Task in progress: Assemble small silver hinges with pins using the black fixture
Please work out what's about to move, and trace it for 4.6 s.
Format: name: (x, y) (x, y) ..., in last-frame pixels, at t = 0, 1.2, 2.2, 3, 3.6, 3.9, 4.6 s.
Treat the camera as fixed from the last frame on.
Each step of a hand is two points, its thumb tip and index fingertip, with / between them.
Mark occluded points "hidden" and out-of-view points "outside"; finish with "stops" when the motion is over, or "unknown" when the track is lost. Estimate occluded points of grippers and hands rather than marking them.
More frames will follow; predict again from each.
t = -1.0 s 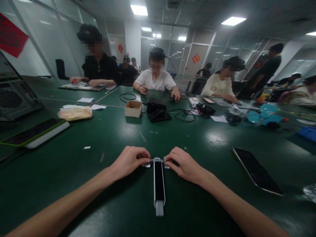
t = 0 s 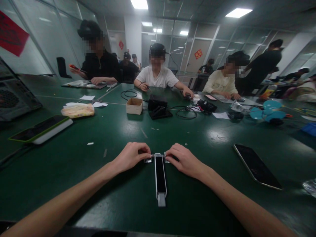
right hand: (167, 158)/(166, 158) (187, 141)/(185, 140) (176, 150)/(178, 157) (171, 154)/(168, 154) (169, 158)/(167, 157) stops

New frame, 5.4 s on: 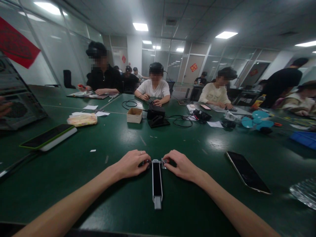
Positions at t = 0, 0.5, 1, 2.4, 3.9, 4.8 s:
left hand: (147, 164)/(150, 163) (147, 164)/(150, 163) (147, 164)/(150, 163) (147, 164)/(150, 164) (156, 167)/(158, 164) (146, 163)/(148, 162)

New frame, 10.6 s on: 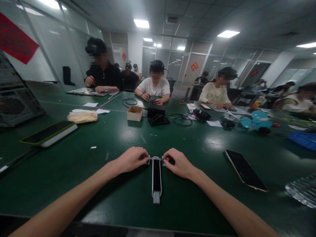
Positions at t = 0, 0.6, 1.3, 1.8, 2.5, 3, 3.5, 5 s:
black and silver fixture with small hinges: (157, 177) (156, 177) (157, 177) (156, 177) (156, 177) (156, 177) (156, 177) (187, 139)
left hand: (148, 159)/(148, 160) (146, 160)/(147, 158) (148, 160)/(149, 158) (147, 160)/(148, 159) (147, 160)/(148, 159) (148, 161)/(147, 159) (148, 161)/(148, 158) (141, 151)/(140, 151)
right hand: (165, 162)/(164, 161) (165, 161)/(164, 161) (165, 161)/(164, 161) (165, 161)/(164, 161) (165, 161)/(165, 161) (165, 161)/(164, 161) (165, 161)/(164, 161) (188, 147)/(185, 148)

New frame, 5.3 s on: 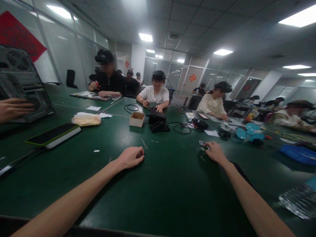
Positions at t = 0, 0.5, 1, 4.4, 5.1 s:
right hand: (208, 150)/(204, 146) (208, 145)/(204, 141) (208, 144)/(203, 140) (208, 141)/(217, 140) (210, 147)/(216, 148)

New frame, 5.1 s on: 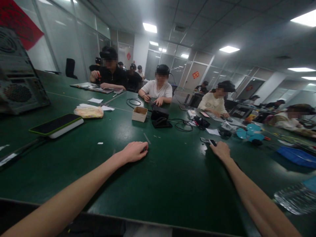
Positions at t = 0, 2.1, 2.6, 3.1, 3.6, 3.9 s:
black and silver fixture with small hinges: (211, 143) hidden hidden (218, 149) (216, 148) (213, 145)

